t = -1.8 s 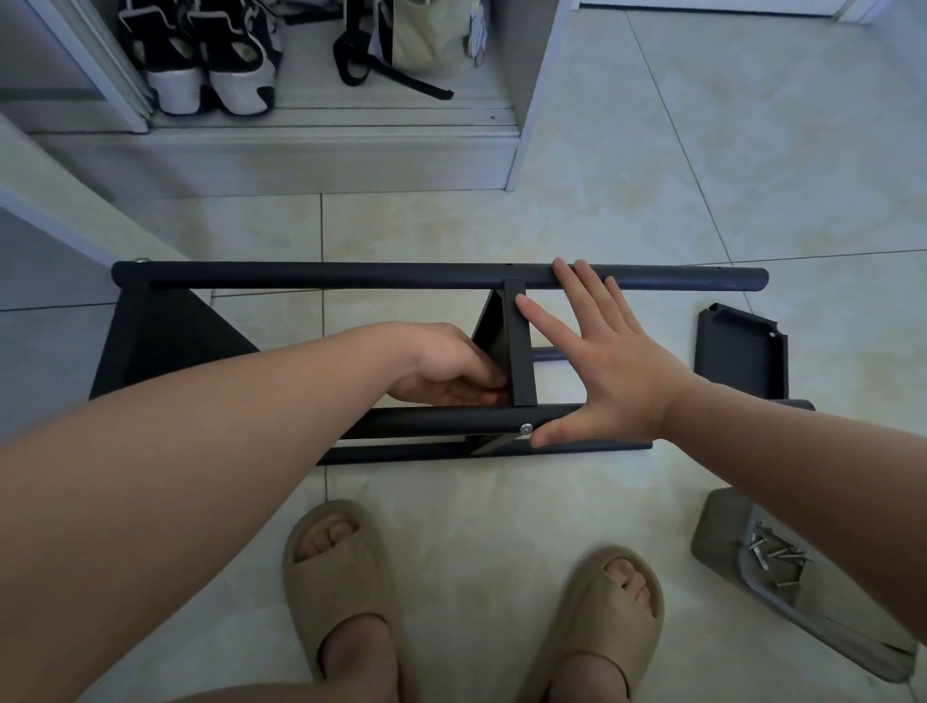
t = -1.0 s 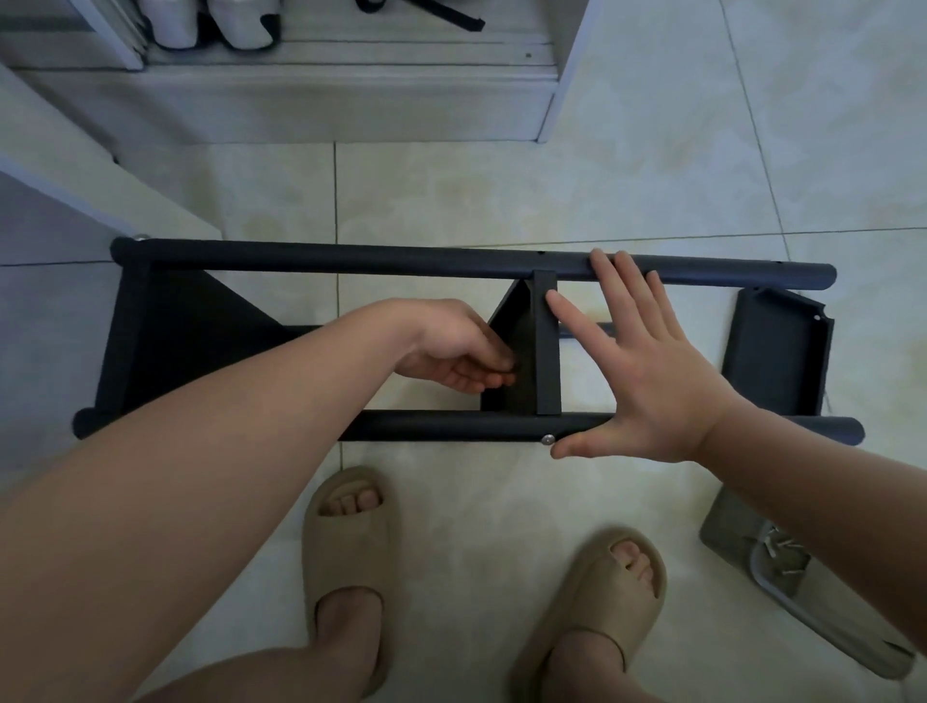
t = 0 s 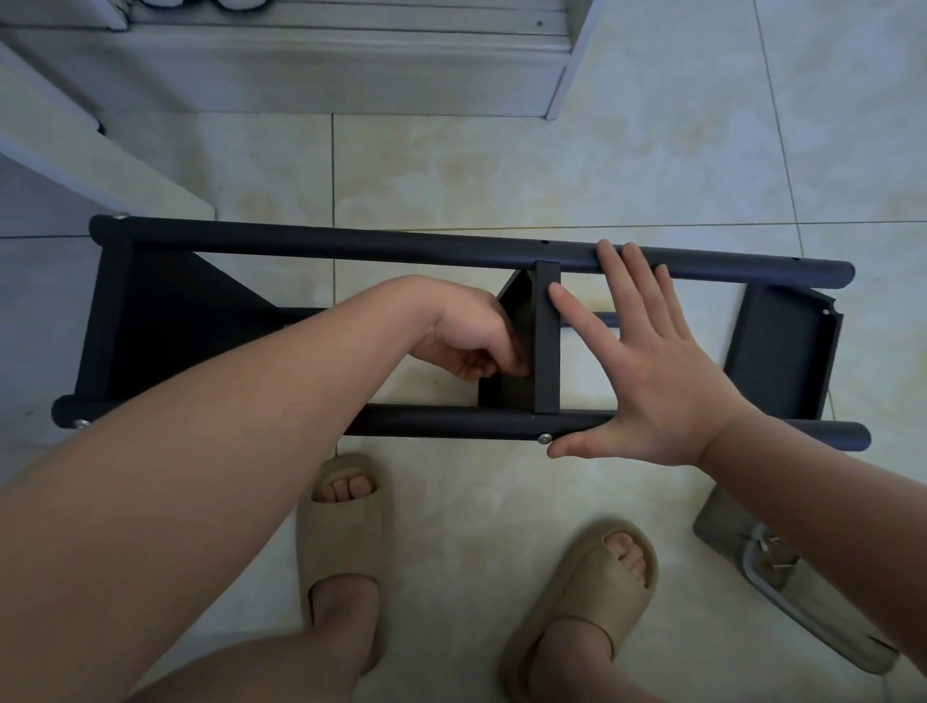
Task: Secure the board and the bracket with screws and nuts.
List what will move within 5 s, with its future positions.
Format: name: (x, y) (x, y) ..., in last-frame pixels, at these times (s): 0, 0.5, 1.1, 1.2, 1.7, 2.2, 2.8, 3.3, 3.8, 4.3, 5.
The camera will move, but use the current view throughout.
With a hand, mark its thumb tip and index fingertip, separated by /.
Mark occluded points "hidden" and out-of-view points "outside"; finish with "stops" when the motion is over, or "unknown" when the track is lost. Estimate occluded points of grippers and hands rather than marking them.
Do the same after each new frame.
left hand: (511, 379)/(523, 369) (517, 393)/(529, 394) (519, 396)/(534, 397) (517, 394)/(535, 397) (520, 394)/(538, 397) (519, 389)/(534, 393) (520, 393)/(537, 396) (523, 396)/(538, 400) (527, 395)/(532, 396) stops

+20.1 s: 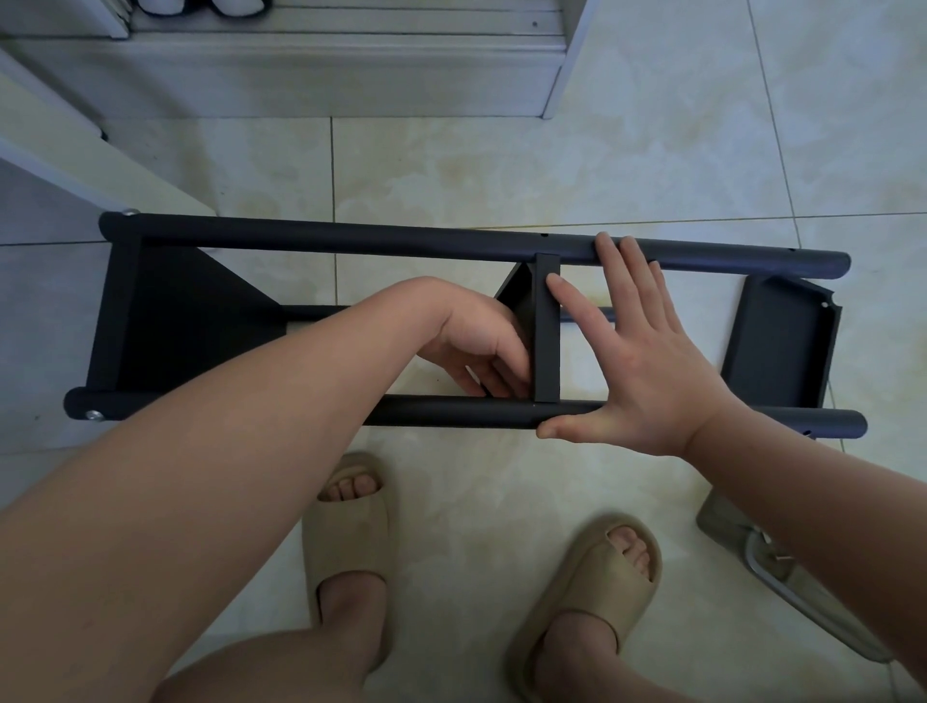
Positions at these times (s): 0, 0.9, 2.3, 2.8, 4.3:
black metal shelf rack: (535, 328) (534, 328) (535, 328) (535, 328) (558, 413)
left hand: (527, 389)/(539, 395) (521, 391)/(539, 392) (526, 388)/(542, 394) (519, 394)/(544, 393) (465, 355)/(484, 329)
right hand: (529, 419)/(556, 270) (529, 419)/(554, 270) (530, 418)/(556, 272) (531, 419)/(555, 273) (643, 416)/(655, 310)

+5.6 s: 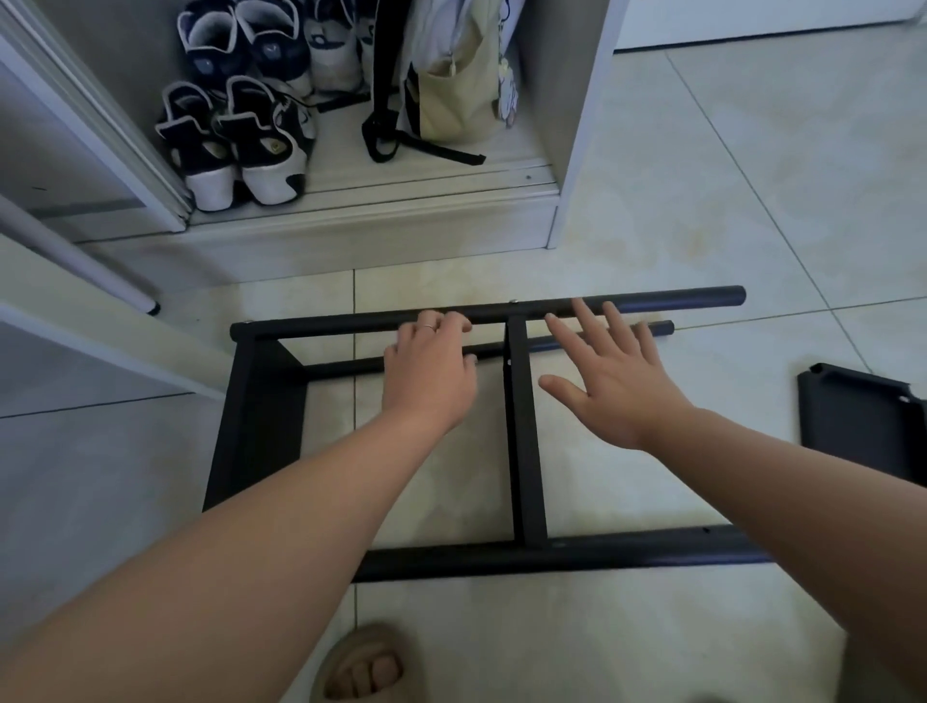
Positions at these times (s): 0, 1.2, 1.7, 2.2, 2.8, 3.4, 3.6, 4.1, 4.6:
black metal shelf rack: (516, 420) (506, 401) (507, 396) (505, 394) (505, 394) (505, 394) (505, 394) (505, 394) (511, 404)
small silver screw: hidden hidden hidden hidden hidden outside (899, 671) (782, 538) (580, 500)
left hand: (468, 350)/(467, 323) (526, 443)/(515, 433) (527, 434)/(534, 436) (662, 453)/(643, 402) outside/(894, 658) outside outside (674, 515)/(670, 513) (530, 459)/(524, 478)
right hand: (545, 373)/(549, 314) (596, 517)/(594, 511) (599, 506)/(594, 491) (782, 600)/(765, 502) outside outside outside (799, 563)/(776, 556) (596, 508)/(579, 505)

